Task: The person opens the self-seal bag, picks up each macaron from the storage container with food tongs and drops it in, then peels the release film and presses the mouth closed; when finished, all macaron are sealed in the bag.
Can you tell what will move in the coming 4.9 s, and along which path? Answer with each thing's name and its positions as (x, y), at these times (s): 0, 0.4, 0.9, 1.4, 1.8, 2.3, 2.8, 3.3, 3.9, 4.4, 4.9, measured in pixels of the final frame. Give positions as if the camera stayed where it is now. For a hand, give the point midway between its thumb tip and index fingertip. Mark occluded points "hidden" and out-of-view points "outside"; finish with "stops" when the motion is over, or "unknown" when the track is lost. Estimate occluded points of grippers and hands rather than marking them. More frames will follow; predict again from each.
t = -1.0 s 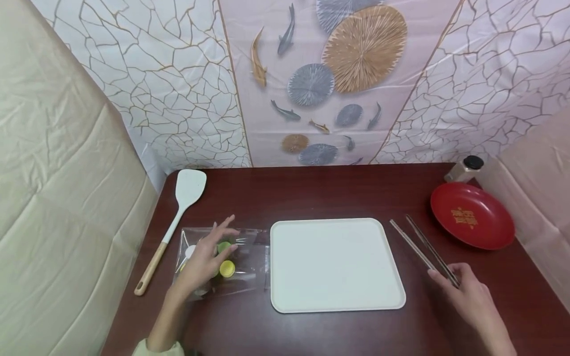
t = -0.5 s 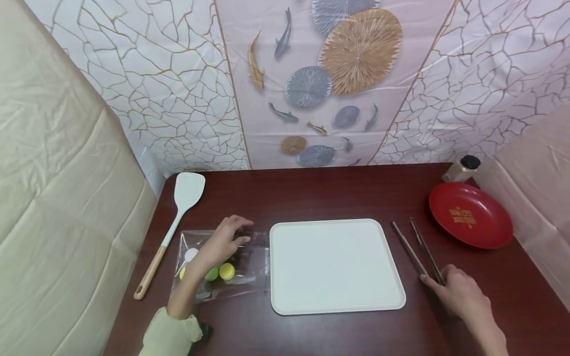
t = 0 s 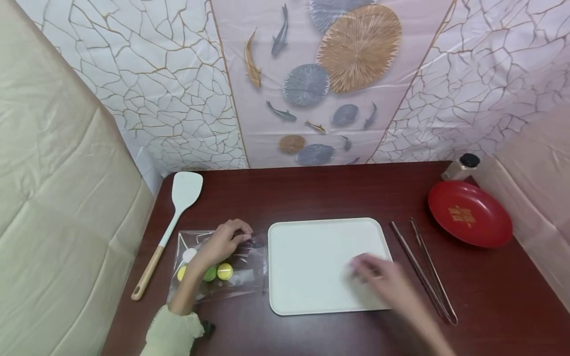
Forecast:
clear self-seal bag of macarons: (220, 265) (220, 265) (220, 262) (230, 273) (232, 273) (229, 260) (228, 261) (226, 259) (232, 263) stops
left hand: (256, 237) (249, 236) (233, 229) (216, 230) (210, 236) (191, 240) (199, 243) (196, 236) stops
right hand: (337, 273) (246, 295) (244, 279) (270, 253) (272, 245) (262, 240) (263, 245) (244, 224) (200, 233) (202, 237) (199, 238)

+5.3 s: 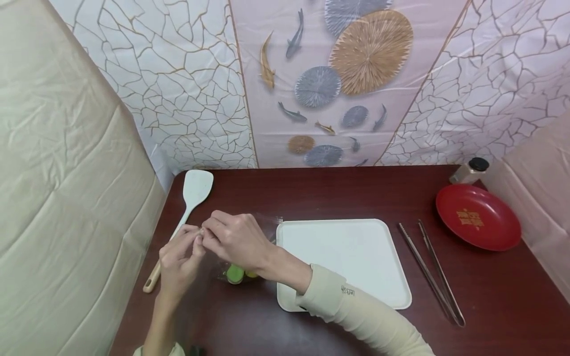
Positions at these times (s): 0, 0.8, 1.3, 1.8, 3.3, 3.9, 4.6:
clear self-seal bag of macarons: (241, 260) (240, 256) (242, 253) (242, 253) (242, 251) (243, 250) (244, 244)
thin release film strip: hidden (219, 228) (257, 223) (301, 222) (439, 306) (422, 277) (421, 280)
right hand: (214, 231) (235, 221) (292, 215) (333, 219) (458, 273) (419, 240) (311, 217)

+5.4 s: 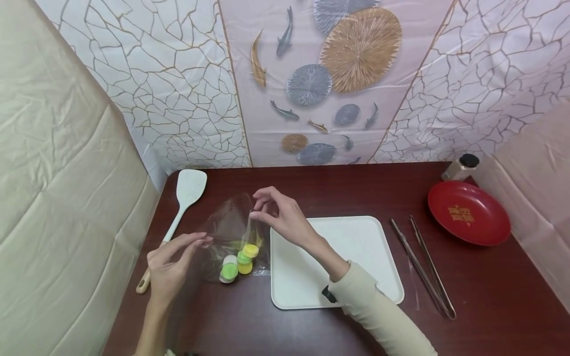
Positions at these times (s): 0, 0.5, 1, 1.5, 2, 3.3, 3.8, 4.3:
clear self-seal bag of macarons: (235, 240) (233, 240) (233, 243) (233, 250) (233, 252) stops
left hand: (210, 238) (207, 239) (204, 238) (199, 231) (200, 228) (206, 230) (205, 235) (206, 237)
right hand: (259, 209) (257, 209) (258, 212) (266, 220) (271, 230) (239, 229) (227, 242) (267, 241)

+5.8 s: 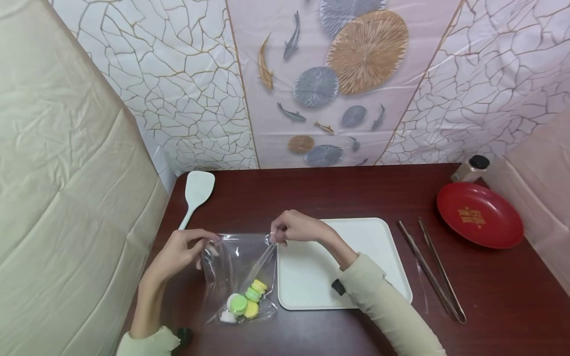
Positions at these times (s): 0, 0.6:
left hand: (221, 241) (230, 234)
right hand: (282, 241) (279, 230)

